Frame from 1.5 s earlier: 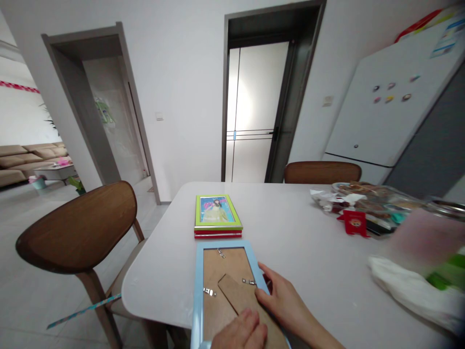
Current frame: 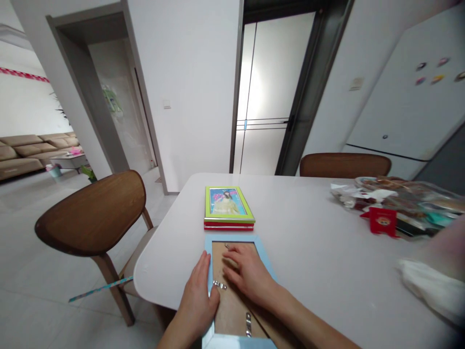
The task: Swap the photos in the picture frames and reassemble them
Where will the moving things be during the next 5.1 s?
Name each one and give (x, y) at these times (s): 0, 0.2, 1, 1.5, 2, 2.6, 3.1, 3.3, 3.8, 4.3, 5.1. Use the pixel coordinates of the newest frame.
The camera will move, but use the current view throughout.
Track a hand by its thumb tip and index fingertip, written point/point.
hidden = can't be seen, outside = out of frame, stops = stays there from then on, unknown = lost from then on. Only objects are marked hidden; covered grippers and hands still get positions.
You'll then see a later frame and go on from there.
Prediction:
light blue picture frame: (238, 291) (238, 290) (240, 283) (242, 285) (244, 280) (263, 280) (256, 280) (257, 280) (258, 282) stops
brown backing board of the blue frame: (234, 292) (234, 292) (234, 292) (241, 274) (177, 277) (172, 280) stops
pink portrait photo with cream printed back: hidden hidden hidden hidden (244, 279) (259, 272) (208, 271) (210, 273) (212, 275) (209, 271) (259, 276)
left hand: (213, 287)/(210, 256) (212, 286)/(210, 256) (212, 281)/(208, 252) (218, 266)/(210, 247) (162, 267)/(162, 254) (292, 334)/(279, 275) (190, 291)/(188, 273) (191, 298)/(188, 279) (203, 309)/(201, 282) (208, 310)/(220, 275) (244, 333)/(244, 294)
right hand: (226, 267)/(221, 257) (218, 282)/(217, 280) (244, 309)/(238, 305) (245, 284)/(234, 268) (270, 269)/(266, 248) (283, 260)/(275, 236) (282, 261)/(276, 249) (280, 263)/(277, 252) (276, 262)/(274, 247) (229, 260)/(231, 234) (269, 255)/(259, 238)

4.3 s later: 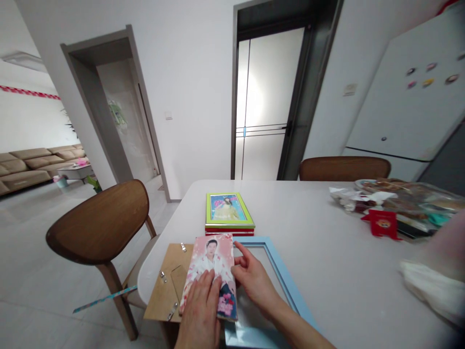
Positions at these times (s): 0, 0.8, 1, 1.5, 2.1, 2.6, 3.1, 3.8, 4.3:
light blue picture frame: (260, 288) (260, 288) (260, 288) (260, 288) (260, 288) (260, 288) (252, 281) (248, 278) (247, 279)
brown backing board of the blue frame: (171, 278) (171, 278) (171, 278) (177, 278) (185, 272) (254, 283) (253, 279) (247, 278) (247, 278)
pink portrait photo with cream printed back: (211, 275) (260, 281) (258, 280) (256, 284) (259, 283) hidden hidden hidden hidden
left hand: (210, 314)/(221, 279) (246, 336)/(245, 298) (243, 332)/(244, 300) (197, 338)/(204, 289) (165, 302)/(169, 282) (240, 329)/(245, 304) (257, 347)/(252, 326) (239, 340)/(235, 319) (236, 340)/(235, 321)
right hand: (230, 264)/(232, 238) (269, 259)/(260, 242) (266, 256)/(257, 246) (259, 264)/(256, 256) (191, 313)/(191, 275) (291, 320)/(274, 292) (285, 311)/(273, 294) (270, 270)/(264, 274) (262, 322)/(247, 320)

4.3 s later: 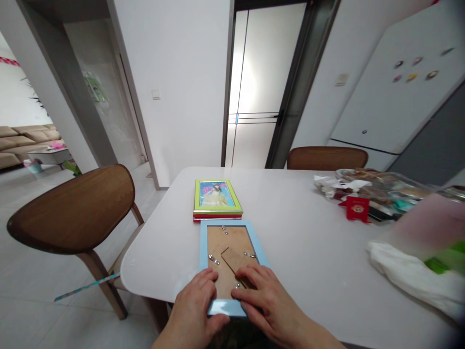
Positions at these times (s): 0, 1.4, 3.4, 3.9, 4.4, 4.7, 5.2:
light blue picture frame: (232, 264) (232, 264) (256, 269) (250, 272) (245, 274) (246, 272) (259, 262)
brown backing board of the blue frame: (232, 262) (232, 262) (254, 267) (244, 273) (244, 273) (244, 273) (259, 260)
left hand: (220, 320)/(219, 304) (220, 324)/(218, 303) (266, 325)/(258, 311) unknown
right hand: (246, 303)/(231, 303) (224, 243)/(218, 240) (281, 228)/(271, 226) (238, 234)/(238, 238) (236, 234)/(239, 238) (238, 231)/(239, 234) (271, 251)/(260, 253)

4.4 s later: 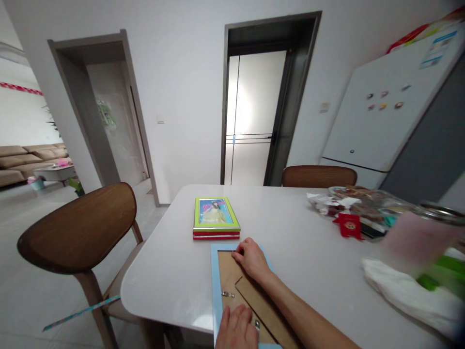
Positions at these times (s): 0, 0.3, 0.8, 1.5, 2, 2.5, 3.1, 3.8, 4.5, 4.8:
light blue picture frame: (245, 294) (245, 291) (256, 278) (299, 253) (294, 256) (298, 259) stops
brown backing board of the blue frame: (243, 293) (243, 293) (256, 276) hidden hidden hidden hidden hidden hidden hidden
lime green picture frame: (215, 214) (215, 214) (215, 214) (215, 214) (215, 214) (213, 213) (240, 257) (227, 289) (224, 286) (222, 286)
brown backing board of the green frame: hidden hidden hidden hidden hidden hidden (237, 255) (227, 287) (223, 286) (223, 286)
left hand: (252, 328)/(254, 332) (265, 346)/(253, 328) (264, 346)/(255, 330) (282, 284)/(279, 268) (258, 276)/(253, 257) (212, 243)/(210, 244) (246, 308)/(242, 268) (199, 297)/(198, 270) (193, 296)/(192, 272) (192, 297)/(192, 272)
right hand: (235, 252)/(238, 256) (237, 249)/(238, 252) (267, 268)/(258, 270) (324, 252)/(316, 243) (311, 250)/(307, 242) (221, 232)/(217, 230) (263, 245)/(257, 228) (252, 291)/(245, 267) (240, 269)/(233, 264) (201, 281)/(203, 284)

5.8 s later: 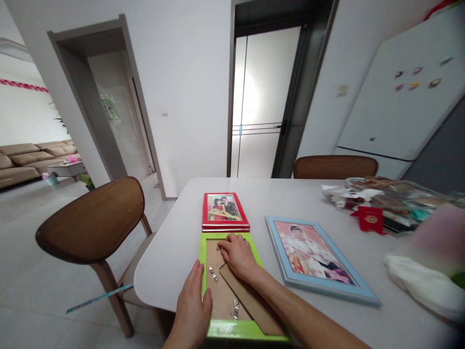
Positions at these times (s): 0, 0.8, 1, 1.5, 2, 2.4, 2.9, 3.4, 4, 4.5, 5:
brown backing board of the green frame: (235, 280) (234, 279) (235, 279) (185, 272) (174, 276) (162, 268) stops
blue photo of a woman in a yellow dress: hidden hidden hidden (238, 280) (242, 278) (238, 270) (195, 272) (198, 275) (198, 266) (240, 271) (242, 277)
left hand: (204, 290)/(203, 266) (205, 291)/(204, 265) (208, 288)/(204, 266) (173, 270)/(174, 271) (161, 274)/(156, 258) (268, 320)/(267, 277) (172, 289)/(170, 271) (173, 294)/(173, 277) (199, 298)/(210, 265) (216, 272)/(206, 250) (226, 316)/(227, 281)
right hand: (223, 247)/(219, 245) (239, 303)/(233, 279) (245, 292)/(235, 276) (255, 267)/(251, 252) (265, 266)/(260, 242) (258, 258)/(260, 235) (263, 270)/(257, 251) (255, 267)/(248, 251) (215, 256)/(223, 229) (255, 258)/(247, 241) (254, 259)/(245, 243)

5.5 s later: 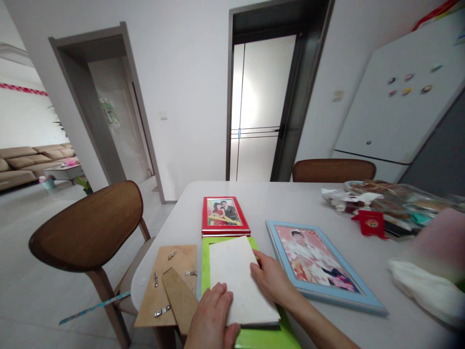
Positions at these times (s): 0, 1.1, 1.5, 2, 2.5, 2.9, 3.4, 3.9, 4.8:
lime green picture frame: (242, 290) (242, 290) (242, 290) (236, 286) (239, 284) (238, 287) (237, 287) (236, 287) (232, 287)
brown backing board of the green frame: (171, 284) (176, 276) (235, 285) stops
left hand: (230, 327)/(234, 295) (157, 310)/(161, 287) (221, 327)/(222, 297) (236, 341)/(231, 306) outside/(230, 328) outside/(231, 329) outside/(230, 329) outside/(227, 332) outside/(227, 333)
right hand: (254, 263)/(245, 255) (188, 313)/(179, 285) (264, 321)/(248, 294) (261, 308)/(250, 287) (257, 268)/(251, 273) (259, 278)/(251, 277) (250, 340)/(238, 331) (223, 284)/(214, 282) (226, 252)/(224, 255)

